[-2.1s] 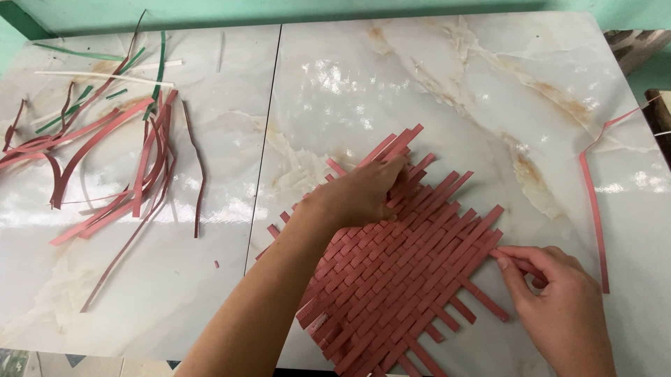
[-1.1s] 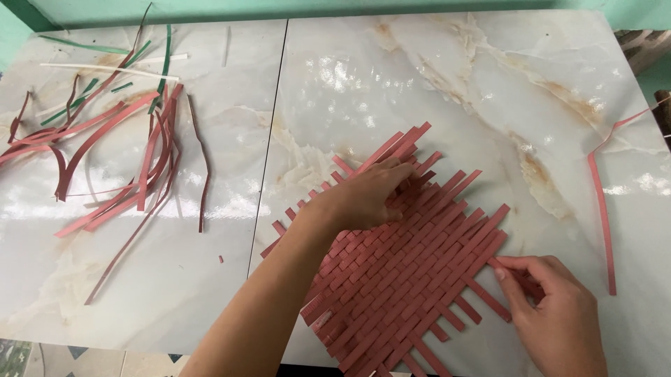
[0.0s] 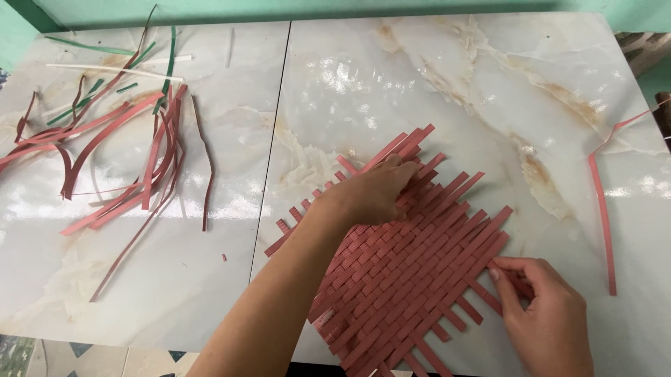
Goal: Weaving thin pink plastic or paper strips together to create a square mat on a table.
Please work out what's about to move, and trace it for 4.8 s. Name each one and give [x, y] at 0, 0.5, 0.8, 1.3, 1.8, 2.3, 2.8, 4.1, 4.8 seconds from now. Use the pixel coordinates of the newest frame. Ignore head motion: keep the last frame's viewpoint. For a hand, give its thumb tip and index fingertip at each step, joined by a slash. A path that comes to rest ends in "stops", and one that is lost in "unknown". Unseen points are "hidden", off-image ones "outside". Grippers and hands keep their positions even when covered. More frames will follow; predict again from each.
pink woven mat: [392, 260] [398, 260] [399, 258] [400, 256] [399, 258] [400, 258] [403, 263] [407, 265] [410, 259]
left hand: [402, 214]/[415, 190] [408, 218]/[408, 180] [405, 219]/[439, 154] [404, 222]/[442, 160] [407, 216]/[439, 164] [407, 221]/[412, 170] [413, 220]/[414, 169] [419, 227]/[404, 177] [391, 202]/[440, 150]
right hand: [494, 274]/[495, 266] [513, 272]/[507, 264] [508, 273]/[501, 265] [506, 273]/[503, 265] [507, 275]/[502, 267] [507, 274]/[503, 269] [515, 279]/[509, 271] [516, 267]/[508, 277] [518, 264]/[515, 270]

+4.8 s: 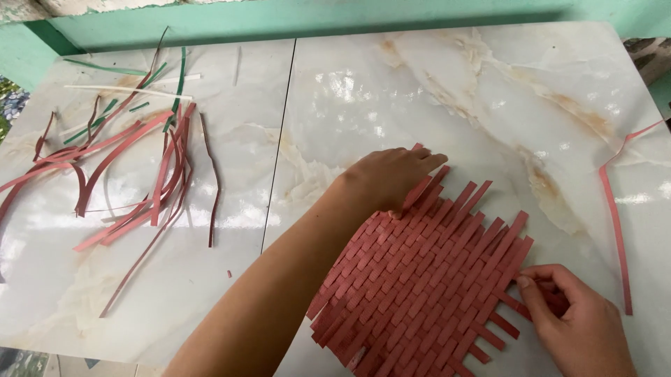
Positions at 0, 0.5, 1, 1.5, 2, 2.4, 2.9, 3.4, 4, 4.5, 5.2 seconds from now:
left hand: [391, 217]/[439, 164] [390, 221]/[434, 167] [411, 178]/[433, 170] [398, 204]/[433, 146] [388, 216]/[409, 174] [386, 215]/[409, 178] [387, 216]/[413, 183] [385, 215]/[410, 183] [387, 215]/[404, 169] [392, 217]/[395, 186] [398, 224]/[400, 183]
right hand: [521, 281]/[518, 287] [519, 281]/[520, 287] [518, 282]/[517, 286] [519, 282]/[516, 288] [518, 285]/[521, 291] [515, 284]/[519, 291] [532, 295]/[532, 300] [517, 286]/[520, 299] [527, 283]/[522, 289] [488, 291]/[528, 271] [497, 284]/[527, 272]

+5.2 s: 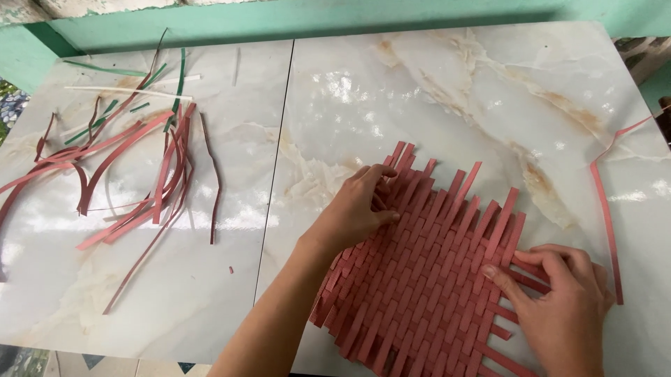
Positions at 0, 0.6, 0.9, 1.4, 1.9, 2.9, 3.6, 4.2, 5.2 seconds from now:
left hand: [396, 217]/[398, 178] [393, 218]/[390, 186] [399, 225]/[388, 192] [383, 197]/[383, 175] [381, 164]/[392, 144] [409, 143]/[403, 141] [377, 212]/[384, 176] stops
right hand: [492, 275]/[521, 262] [443, 262]/[473, 227] [422, 262]/[455, 232] [423, 263]/[454, 234] [417, 268]/[455, 232] [416, 269]/[451, 230] [499, 266]/[517, 241] [539, 264]/[538, 274] [522, 265]/[521, 272]

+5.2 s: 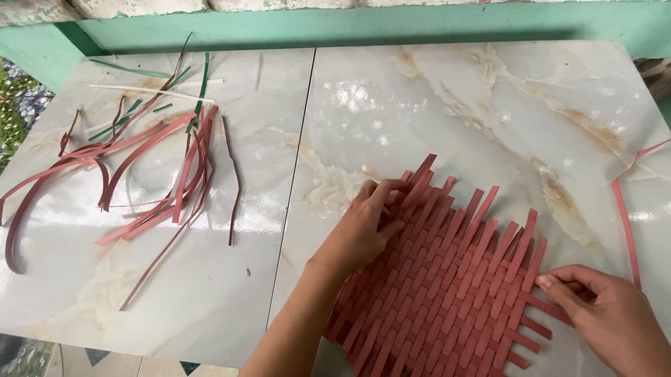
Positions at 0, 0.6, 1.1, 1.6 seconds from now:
left hand: [399, 224]/[408, 190] [400, 223]/[406, 187] [407, 228]/[386, 186] [415, 240]/[383, 185]

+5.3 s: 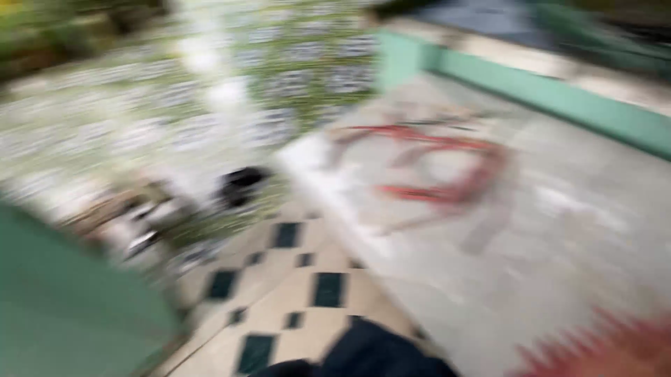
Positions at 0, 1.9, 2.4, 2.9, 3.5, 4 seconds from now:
pink woven mat: [608, 354] [608, 354] outside outside outside outside
left hand: [608, 372]/[617, 358] outside outside outside outside outside

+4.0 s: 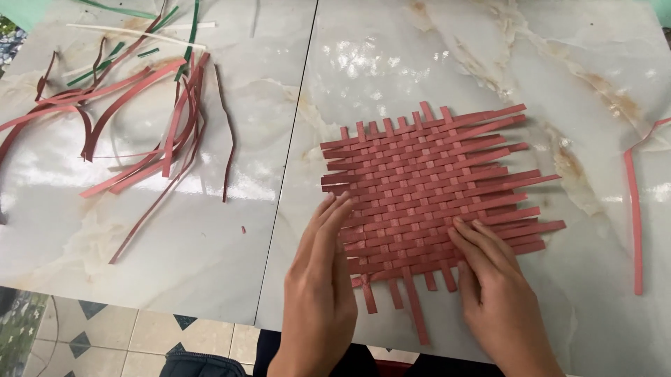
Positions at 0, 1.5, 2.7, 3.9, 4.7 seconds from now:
pink woven mat: [417, 195] [423, 220] [421, 220] [419, 213] [422, 212]
left hand: [337, 253]/[356, 206] [401, 296]/[393, 252] [409, 293]/[404, 248] stops
right hand: [462, 266]/[449, 230] [431, 346]/[419, 373] [429, 342]/[422, 375] [434, 354]/outside [429, 350]/[422, 373]

